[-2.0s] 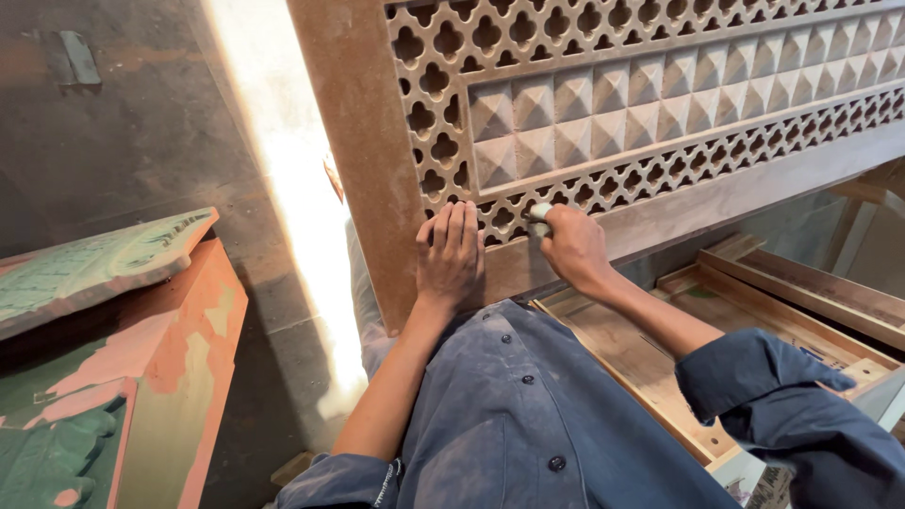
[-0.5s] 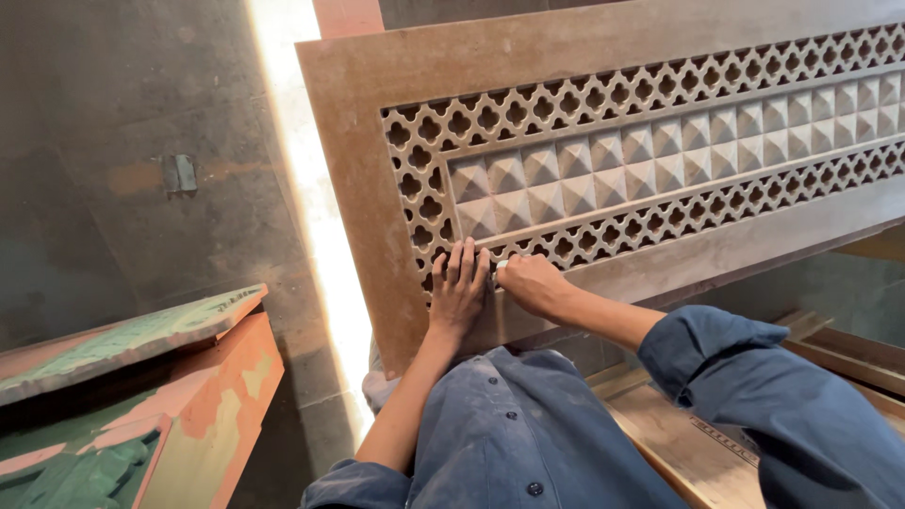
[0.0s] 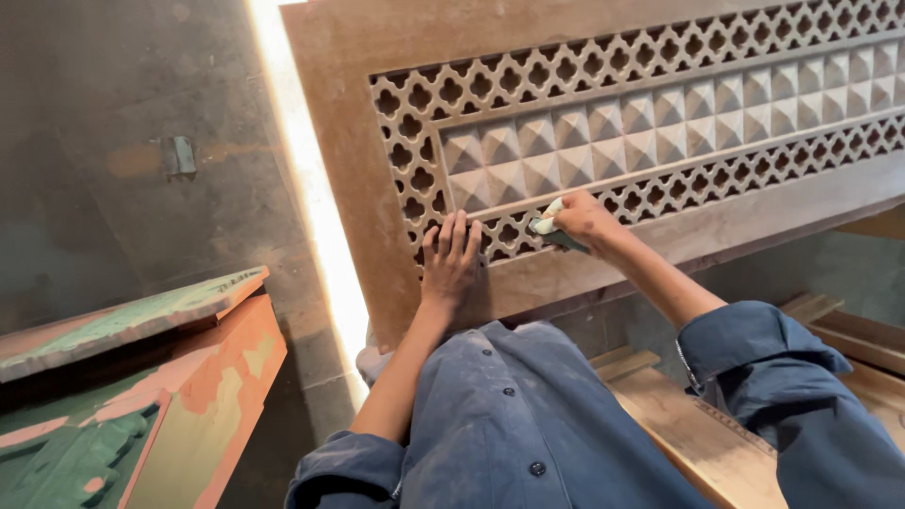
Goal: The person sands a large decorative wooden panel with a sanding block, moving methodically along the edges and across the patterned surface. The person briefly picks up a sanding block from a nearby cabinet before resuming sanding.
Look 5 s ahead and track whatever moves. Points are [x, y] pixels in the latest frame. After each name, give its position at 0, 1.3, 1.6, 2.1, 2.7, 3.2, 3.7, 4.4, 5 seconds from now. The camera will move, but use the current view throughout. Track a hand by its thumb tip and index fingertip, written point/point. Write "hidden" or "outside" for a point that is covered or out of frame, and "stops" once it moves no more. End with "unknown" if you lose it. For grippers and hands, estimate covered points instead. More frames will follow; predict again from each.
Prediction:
folded green sandpaper: [557, 235] [534, 228] [517, 228] [516, 229] [516, 231] [528, 254] [535, 254] [520, 250] [562, 255]
right hand: [545, 219]/[540, 222] [534, 220]/[535, 218] [533, 234]/[525, 233] [515, 236]/[520, 235] [525, 229]/[528, 231] [521, 235]/[514, 241] [531, 238]/[515, 238] [521, 234]/[516, 239] [550, 238]/[546, 230]

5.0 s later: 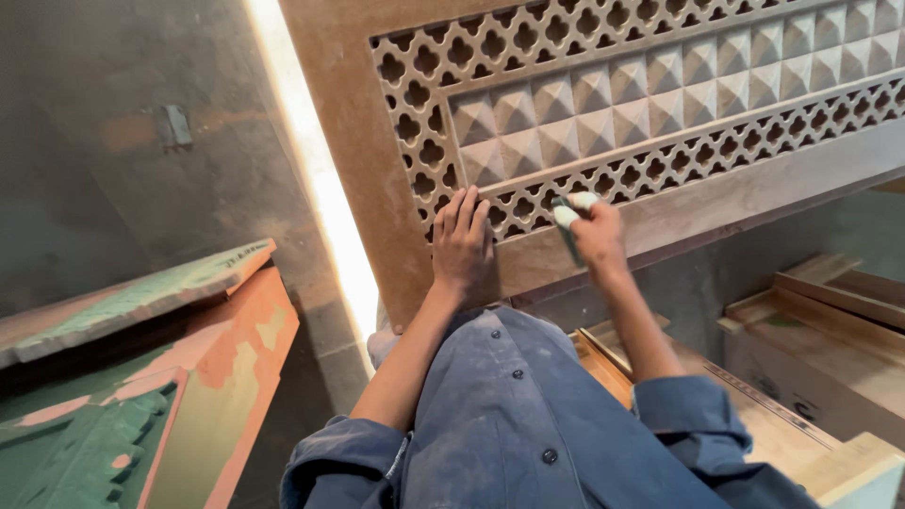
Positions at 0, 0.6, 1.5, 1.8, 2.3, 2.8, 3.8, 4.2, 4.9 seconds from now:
folded green sandpaper: [568, 230] [507, 211] [497, 205] [494, 202] [512, 219] [499, 219] [501, 206] [505, 210] [474, 186]
left hand: [486, 225]/[484, 201] [500, 216]/[490, 211] [500, 172]/[482, 158] [480, 219]/[473, 192] [511, 226]/[498, 218] [496, 210]/[490, 214] [483, 212]/[487, 213] [487, 211]/[488, 208] [478, 198]/[481, 204]
right hand: [556, 213]/[552, 205] [539, 218]/[537, 210] [509, 208]/[498, 175] [490, 209]/[480, 190] [601, 179]/[593, 157] [610, 204]/[602, 188] [606, 204]/[600, 187] [604, 205]/[598, 188] [597, 201]/[591, 184]

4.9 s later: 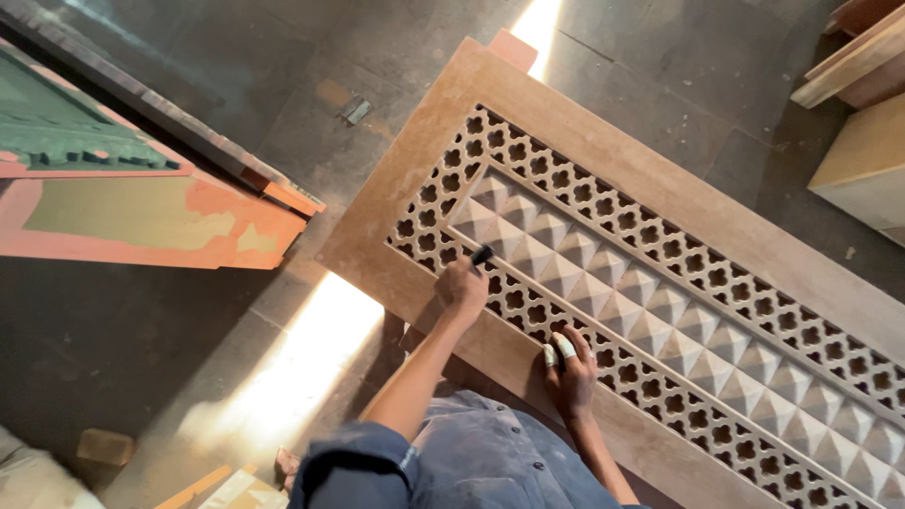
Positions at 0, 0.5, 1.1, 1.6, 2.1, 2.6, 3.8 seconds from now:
folded green sandpaper: [482, 256] [472, 297] [498, 281] [481, 259] [478, 281] [414, 313] [490, 312]
left hand: [476, 265]/[475, 272] [467, 272]/[467, 271] [477, 264]/[478, 268] [483, 267]/[483, 269] [467, 267]/[468, 265] [426, 306]/[422, 314] [463, 320]/[453, 319]
right hand: [548, 352]/[554, 335] [548, 352]/[553, 338] [548, 356]/[555, 337] [545, 355]/[553, 337] [545, 358]/[549, 338] [541, 354]/[545, 339] [491, 309]/[498, 301]

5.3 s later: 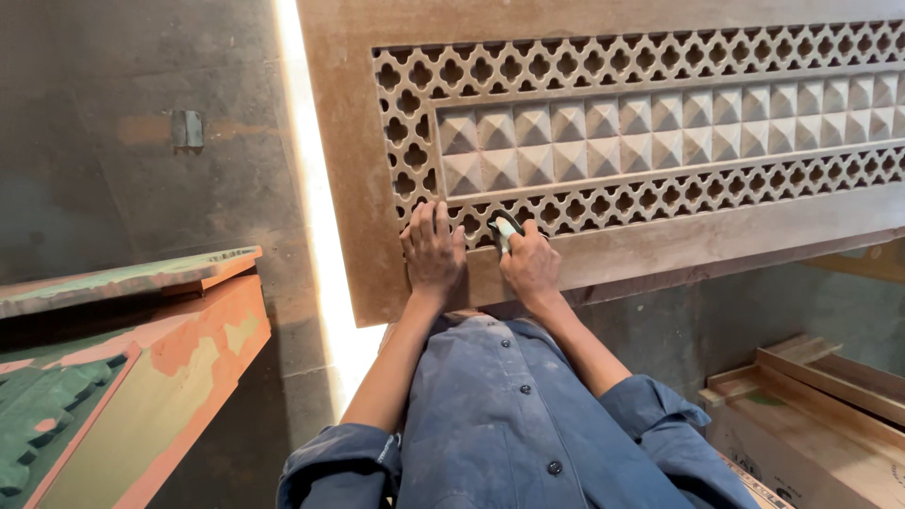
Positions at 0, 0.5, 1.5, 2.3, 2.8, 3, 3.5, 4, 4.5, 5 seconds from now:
folded green sandpaper: [505, 225] [502, 231] [469, 228] [457, 225] [442, 228] [442, 224] [415, 226] [411, 224] [420, 227] [419, 224]
left hand: [460, 229]/[440, 202] [457, 228]/[438, 201] [439, 220]/[432, 205] [411, 246]/[400, 220] [407, 244]/[387, 219] [398, 245]/[382, 222] [398, 242]/[379, 222] stops
right hand: [507, 249]/[509, 241] [507, 251]/[504, 236] [472, 245]/[471, 238] [467, 241]/[460, 229] [451, 248]/[452, 245] [455, 241]/[457, 242] [427, 243]/[428, 241] [432, 232]/[436, 233] [431, 235]/[425, 226] [433, 231]/[427, 225]

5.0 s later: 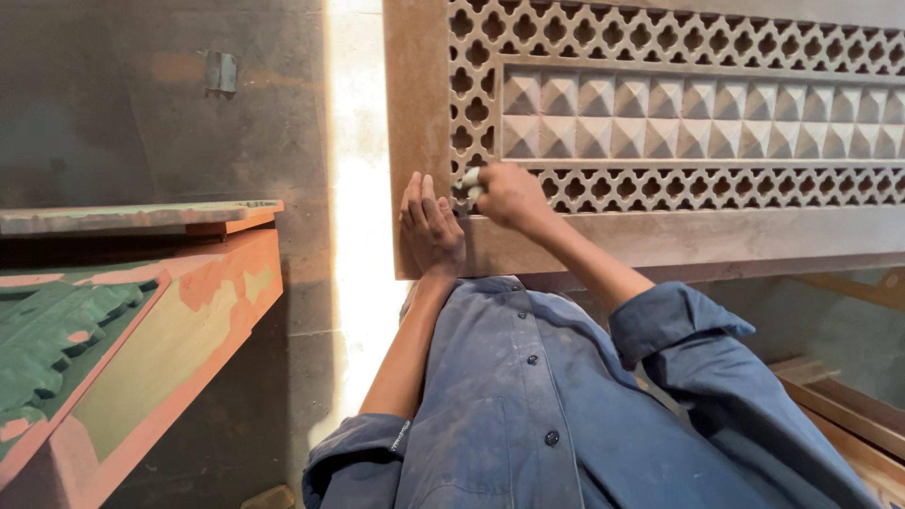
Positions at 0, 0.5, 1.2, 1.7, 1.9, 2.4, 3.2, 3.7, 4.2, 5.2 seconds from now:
folded green sandpaper: [468, 185] [478, 187] [486, 191] [480, 165] [481, 179] [494, 137] [498, 94] [501, 66] [493, 80] [498, 67]
right hand: [482, 194]/[475, 188] [480, 217]/[483, 212] [500, 199]/[486, 188] [487, 193]/[490, 193] [494, 186]/[494, 187] [500, 165]/[508, 162] [517, 128]/[506, 126] [514, 90]/[533, 95] [505, 91]/[524, 97] [523, 76]/[518, 85]

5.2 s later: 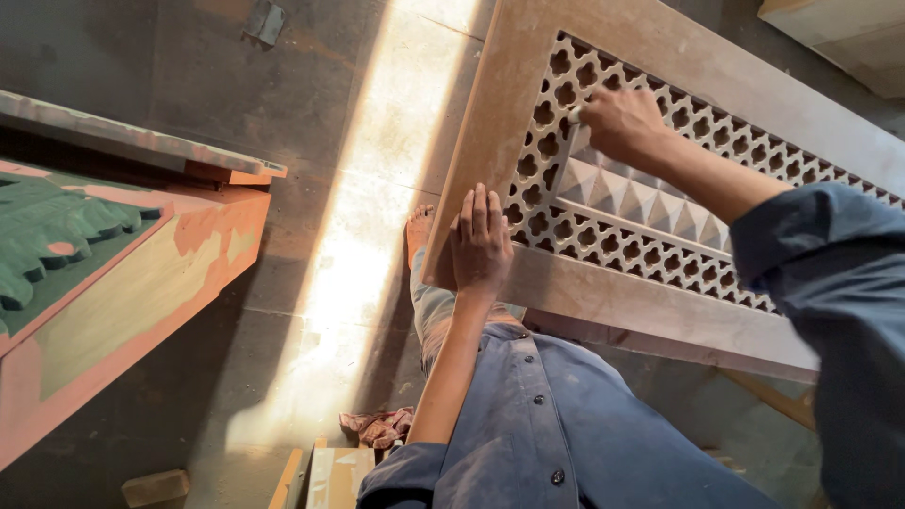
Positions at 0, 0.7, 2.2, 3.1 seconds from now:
folded green sandpaper: [577, 113] [569, 126] [554, 163] [553, 153]
right hand: [598, 129]/[589, 135] [603, 128]/[597, 140] [566, 175]/[544, 164] [567, 173]/[562, 167]

